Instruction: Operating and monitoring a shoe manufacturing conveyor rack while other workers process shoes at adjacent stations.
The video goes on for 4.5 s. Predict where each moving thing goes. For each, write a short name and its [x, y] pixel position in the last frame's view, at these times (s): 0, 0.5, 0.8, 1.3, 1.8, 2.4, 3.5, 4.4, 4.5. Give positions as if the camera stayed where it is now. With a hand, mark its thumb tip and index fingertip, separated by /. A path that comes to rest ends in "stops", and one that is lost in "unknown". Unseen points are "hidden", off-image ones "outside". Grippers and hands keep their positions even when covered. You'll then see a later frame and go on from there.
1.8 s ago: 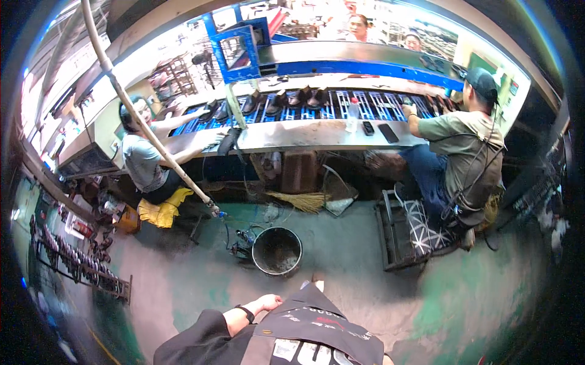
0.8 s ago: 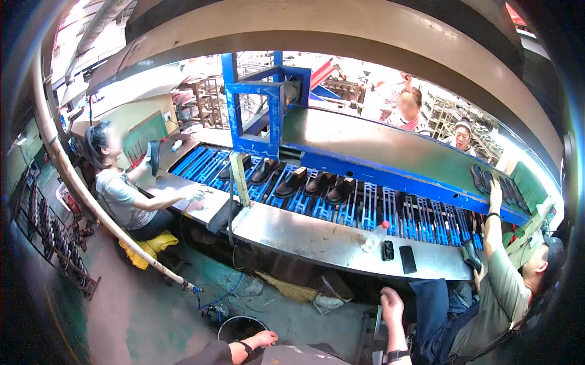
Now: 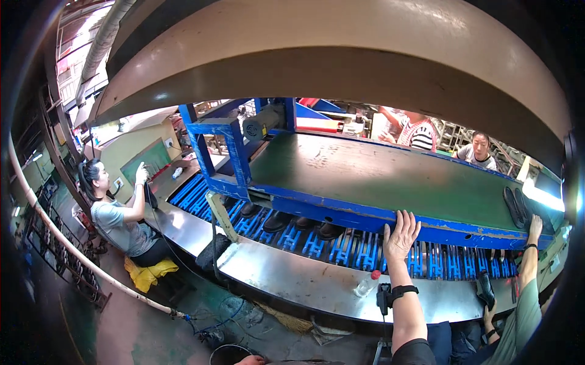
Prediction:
left hand: [265, 363]/[266, 359] [281, 254]/[278, 241] [301, 202]/[299, 189] [297, 186]/[295, 189] [301, 188]/[297, 192] [300, 186]/[297, 190] [295, 183]/[292, 183] [300, 186]/[297, 189] [301, 186]/[298, 190]
right hand: [388, 227]/[402, 212] [384, 229]/[397, 213] [384, 231]/[398, 215] [393, 226]/[402, 217] [410, 202]/[413, 213] [412, 200]/[413, 210] [410, 199]/[409, 206] [414, 200]/[415, 208] [415, 201]/[415, 208]

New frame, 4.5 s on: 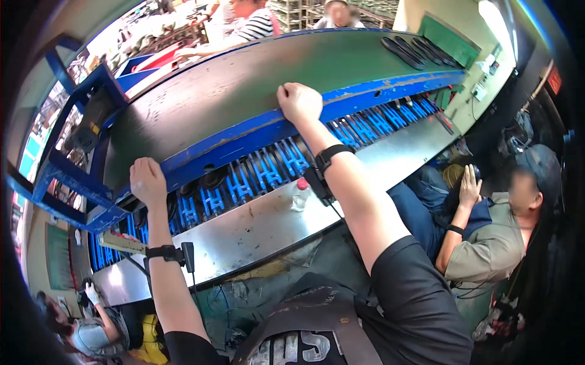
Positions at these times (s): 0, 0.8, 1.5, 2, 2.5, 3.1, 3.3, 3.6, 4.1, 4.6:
left hand: [150, 159]/[151, 164] [154, 159]/[154, 164] [159, 153]/[159, 159] [162, 154]/[161, 158] [163, 152]/[163, 158] [155, 160]/[156, 166] [154, 160]/[156, 165] [151, 160]/[152, 163] [147, 158]/[147, 162] [148, 160]/[147, 163]
right hand: [281, 88]/[286, 96] [287, 85]/[297, 95] [294, 79]/[302, 83] [299, 76]/[308, 79] [298, 79]/[306, 82] [286, 86]/[294, 95] [286, 86]/[293, 94] [283, 87]/[289, 95] stops

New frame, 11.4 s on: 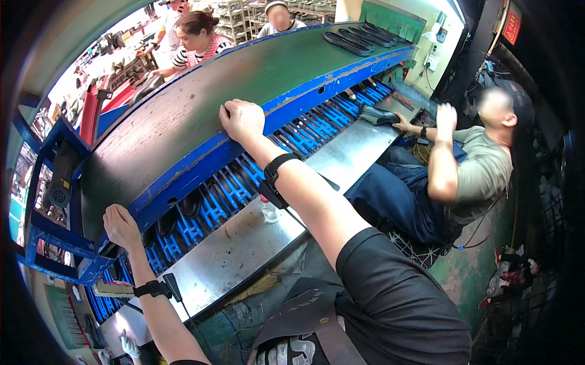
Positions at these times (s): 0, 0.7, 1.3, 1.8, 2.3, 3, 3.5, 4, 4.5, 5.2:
right hand: [223, 106]/[230, 114] [224, 106]/[229, 113] [222, 105]/[229, 113] [223, 105]/[228, 112] [226, 104]/[234, 112] [229, 102]/[239, 111] [234, 101]/[243, 107] [235, 100]/[246, 107] [233, 101]/[244, 109] [233, 102]/[244, 111]

